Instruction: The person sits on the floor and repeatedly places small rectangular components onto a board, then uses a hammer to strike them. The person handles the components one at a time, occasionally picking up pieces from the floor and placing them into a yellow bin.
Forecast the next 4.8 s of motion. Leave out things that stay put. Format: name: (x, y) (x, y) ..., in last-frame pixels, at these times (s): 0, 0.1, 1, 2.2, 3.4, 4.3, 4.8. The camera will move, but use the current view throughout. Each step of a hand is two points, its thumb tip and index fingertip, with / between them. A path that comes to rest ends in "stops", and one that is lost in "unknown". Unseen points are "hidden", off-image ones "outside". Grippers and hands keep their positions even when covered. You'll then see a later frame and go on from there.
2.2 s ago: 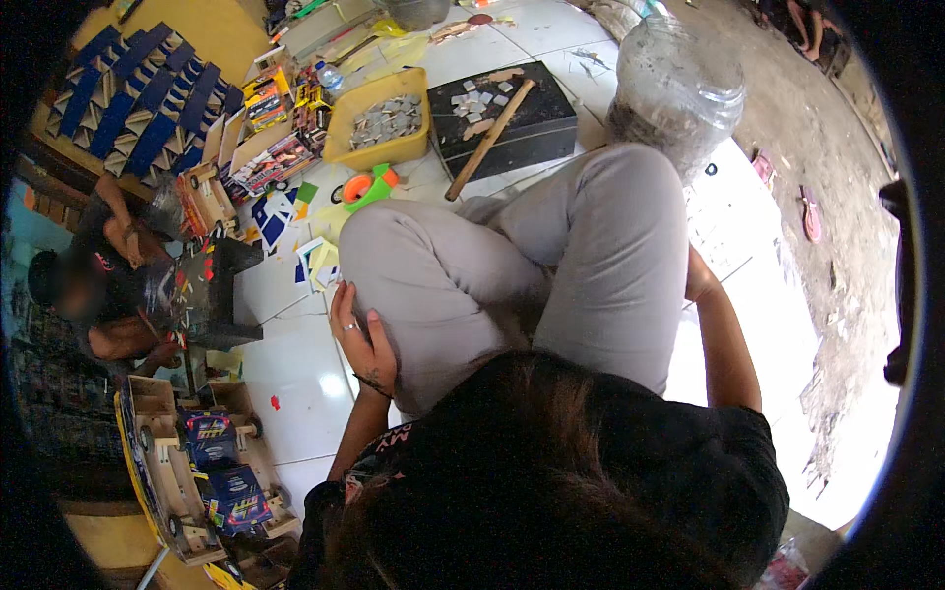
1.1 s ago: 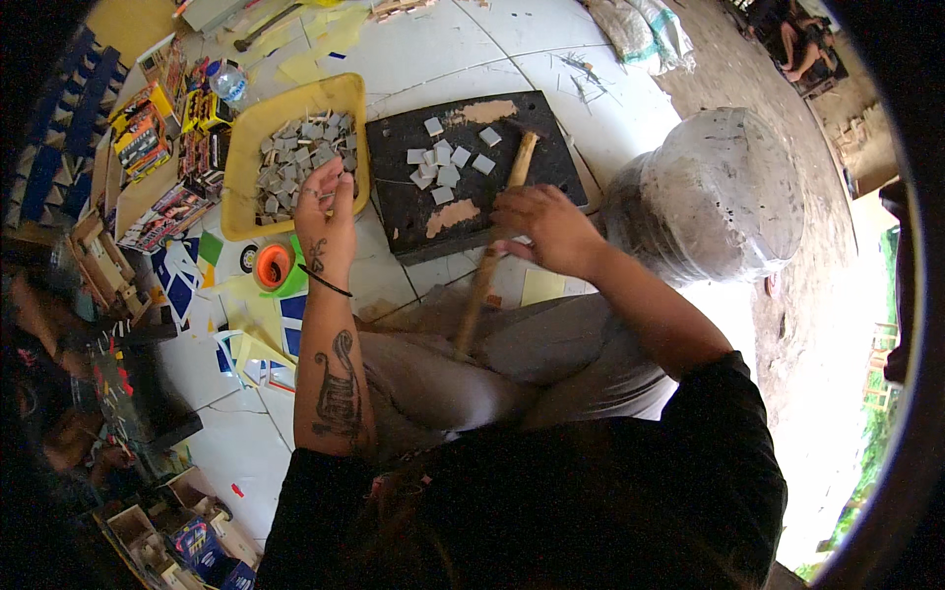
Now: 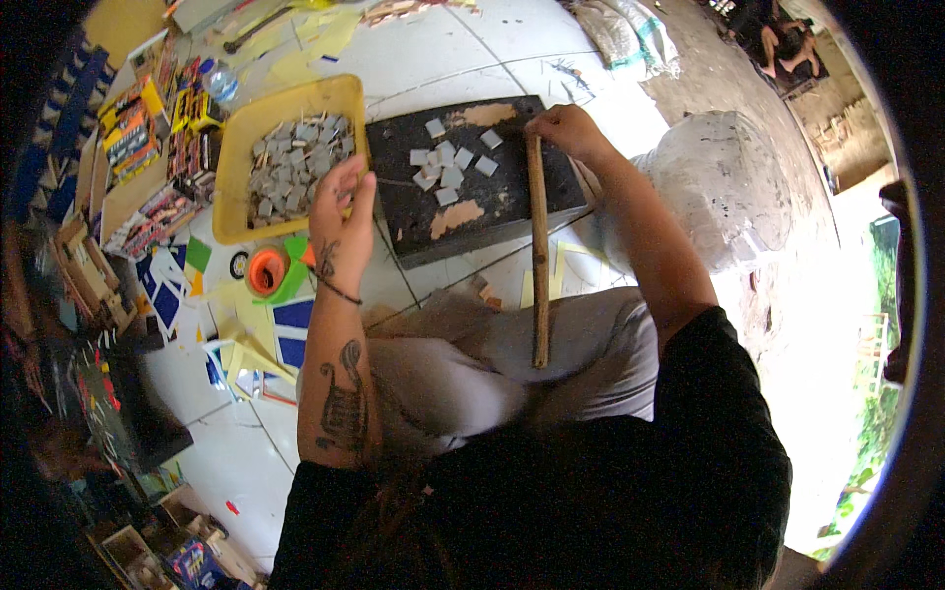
bunch of thin nails: (574, 78) (574, 78) (574, 78) (569, 93) (562, 93) (563, 97) (509, 139)
left hand: (367, 174)/(358, 158) (366, 181)/(355, 164) (356, 199)/(309, 169) (386, 218)/(355, 180) (393, 215)/(361, 171) (361, 197)/(317, 171) (363, 196)/(323, 174)
right hand: (533, 130)/(536, 129) (571, 106)/(573, 106) (543, 64)/(546, 48) (553, 89)/(563, 92) (552, 105)/(557, 103) (555, 84)/(551, 96) (511, 143)/(520, 145)

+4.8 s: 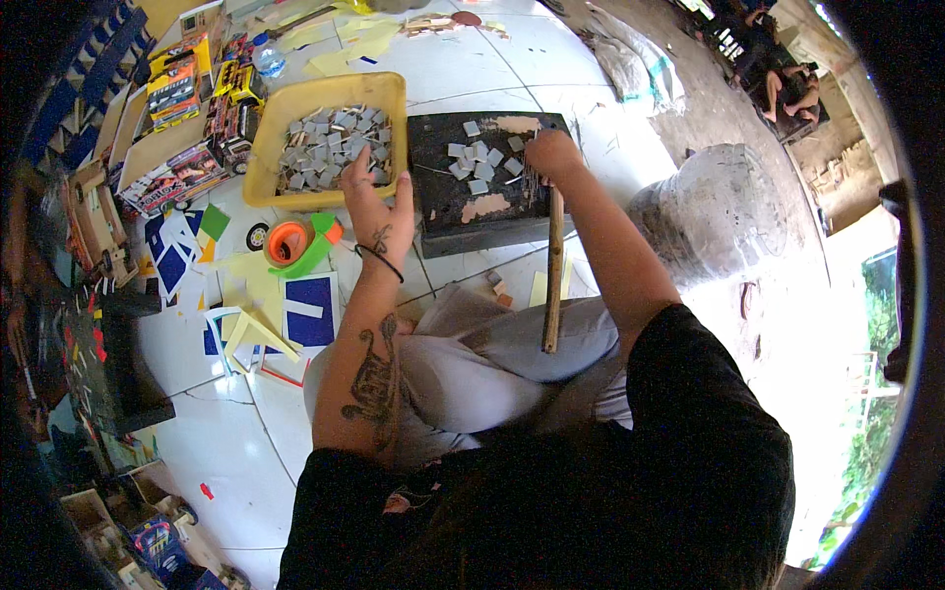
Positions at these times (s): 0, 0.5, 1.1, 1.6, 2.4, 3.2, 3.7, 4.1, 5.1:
bunch of thin nails: (534, 147) (527, 164) (535, 178) stops
thin metal nail: hidden hidden (542, 175) (507, 172) (493, 191) stops
left hand: (403, 176)/(368, 151) (441, 201)/(432, 183) (474, 202)/(469, 187) (480, 203)/(477, 193) (480, 203)/(475, 193) (483, 202)/(478, 195) (483, 203)/(478, 195) (483, 204)/(479, 196) (489, 191)/(484, 188)
right hand: (532, 155)/(539, 159) (528, 160)/(545, 161) (545, 165)/(545, 170) (511, 174)/(515, 173) (499, 180)/(504, 176) (498, 177)/(503, 175) (497, 180)/(501, 174) (499, 181)/(502, 173) (522, 203)/(546, 183)

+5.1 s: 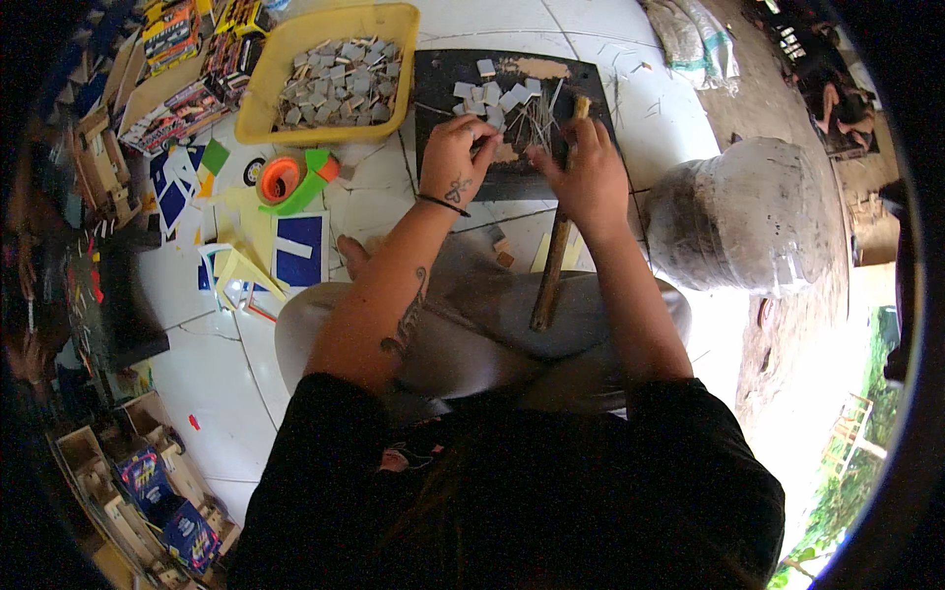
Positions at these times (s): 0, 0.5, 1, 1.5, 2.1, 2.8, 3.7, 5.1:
wooden-handled hammer: (564, 209) (626, 195) (599, 187) (593, 197) (593, 195) (597, 202) (625, 151) (618, 172)
small gray square piece: (490, 139) (491, 139) (492, 141) (492, 141) (499, 140) (502, 145) (439, 117) hidden
left hand: (498, 139)/(493, 135) (498, 138)/(495, 135) (499, 137)/(492, 136) (497, 138)/(493, 136) (500, 141)/(493, 136) (501, 145)/(494, 139) (441, 114)/(434, 109) (484, 154)/(482, 146)
right hand: (533, 158)/(565, 139) (609, 236)/(616, 210) (630, 274)/(631, 216) (639, 275)/(634, 225) (624, 278)/(630, 222) (628, 292)/(624, 237) (630, 195)/(632, 158) (551, 118)/(551, 113)

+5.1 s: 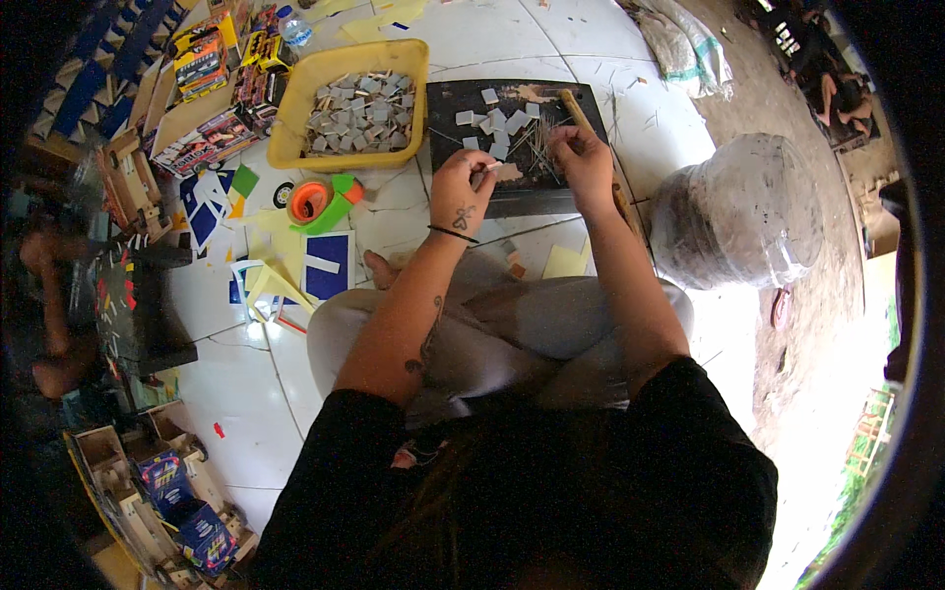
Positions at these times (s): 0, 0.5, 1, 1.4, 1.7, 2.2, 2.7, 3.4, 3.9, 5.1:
wooden-handled hammer: (611, 180) (611, 180) (611, 180) (611, 180) (611, 180) (611, 180) (611, 180) (612, 175) (578, 230) (592, 190)
thin metal nail: (549, 143) (498, 163) (495, 167) (496, 167) (494, 167) (497, 165) (497, 166) hidden hidden (498, 145)
right hand: (550, 137)/(550, 133) (501, 158)/(506, 155) (500, 162)/(506, 159) (500, 161)/(507, 157) (500, 162)/(505, 159) (503, 160)/(511, 159) (501, 160)/(507, 158) (614, 201)/(628, 167) (613, 305)/(618, 262) (587, 206)/(602, 169)

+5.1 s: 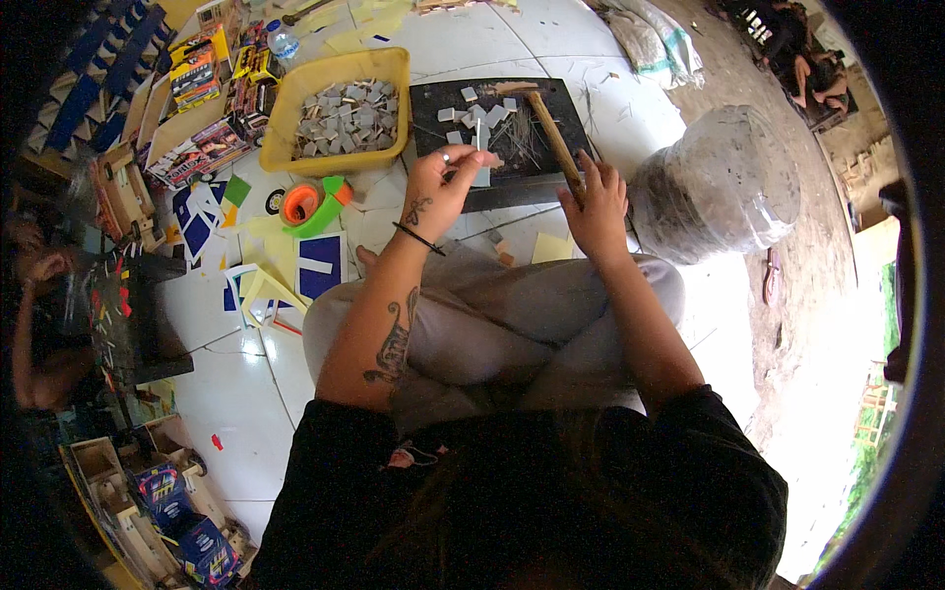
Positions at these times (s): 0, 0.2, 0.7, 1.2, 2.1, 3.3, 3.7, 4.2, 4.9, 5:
wooden-handled hammer: (571, 174) (565, 159) (565, 159) (565, 159) (565, 159) (585, 170) (551, 203) (556, 206) (559, 152) (559, 152)
small gray square piece: (480, 158) (493, 168) (491, 169) (497, 167) (495, 163) (473, 168) (472, 164) (474, 164) (476, 177) (485, 188)
thin metal nail: (478, 133) (500, 153) (498, 158) (501, 158) (503, 153) hidden hidden hidden hidden (484, 157)
left hand: (480, 157)/(488, 160) (493, 172)/(501, 175) (511, 176)/(499, 162) (502, 167)/(505, 170) (497, 163)/(501, 172) (480, 165)/(472, 165) (476, 161)/(474, 162) (476, 162)/(475, 162) (467, 153)/(487, 162) (476, 158)/(498, 165)
right hand: (568, 187)/(579, 151) (511, 153)/(515, 143) (505, 148)/(507, 152) (503, 150)/(504, 155) (509, 145)/(508, 149) (586, 214)/(598, 179) (600, 288)/(597, 241) (606, 286)/(603, 236) (536, 165)/(542, 142) (496, 154)/(495, 153)

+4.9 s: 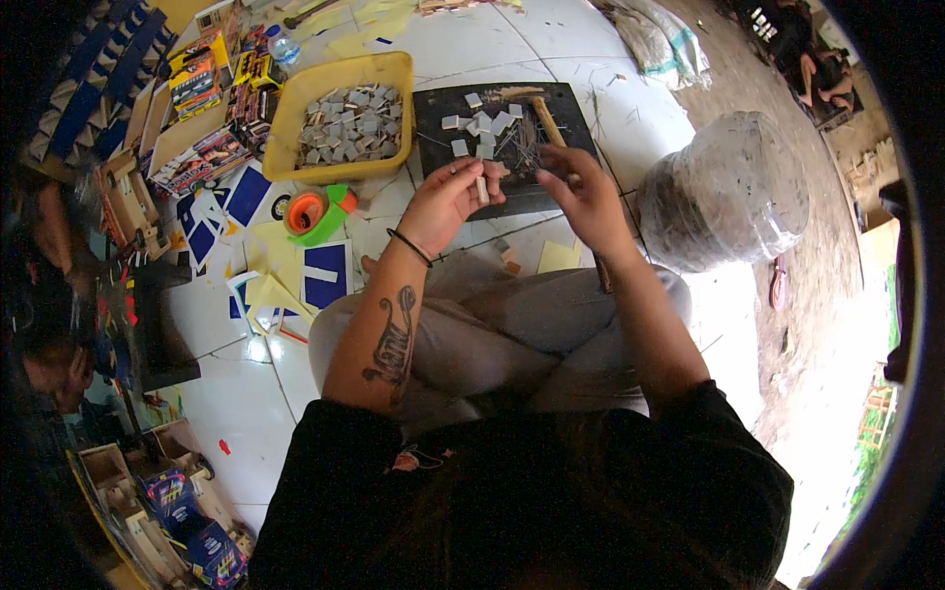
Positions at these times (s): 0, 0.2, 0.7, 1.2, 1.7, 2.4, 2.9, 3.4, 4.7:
wooden-handled hammer: (573, 177) (573, 177) (573, 177) (573, 177) (573, 177) (573, 177) (573, 177) (580, 176) (574, 225)
small gray square piece: (481, 189) (490, 200) (506, 184) (465, 179) (482, 176) (489, 176) (484, 177) (488, 169) (497, 170)
thin metal nail: hidden (489, 169) (517, 161) (515, 153) (495, 167) (493, 169) (487, 169) hidden hidden
left hand: (472, 165)/(492, 173) (481, 170)/(503, 176) (502, 178)/(510, 181) (473, 182)/(464, 174) (483, 182)/(480, 172) (491, 182)/(486, 175) (490, 179)/(486, 171) (494, 172)/(486, 174) (495, 171)/(490, 165)
right hand: (542, 176)/(549, 152) (502, 166)/(500, 163) (524, 143)/(517, 151) (530, 139)/(525, 141) (504, 160)/(507, 154) (499, 165)/(502, 159) (493, 166)/(497, 163) (581, 214)/(593, 186) (616, 311)/(617, 262)

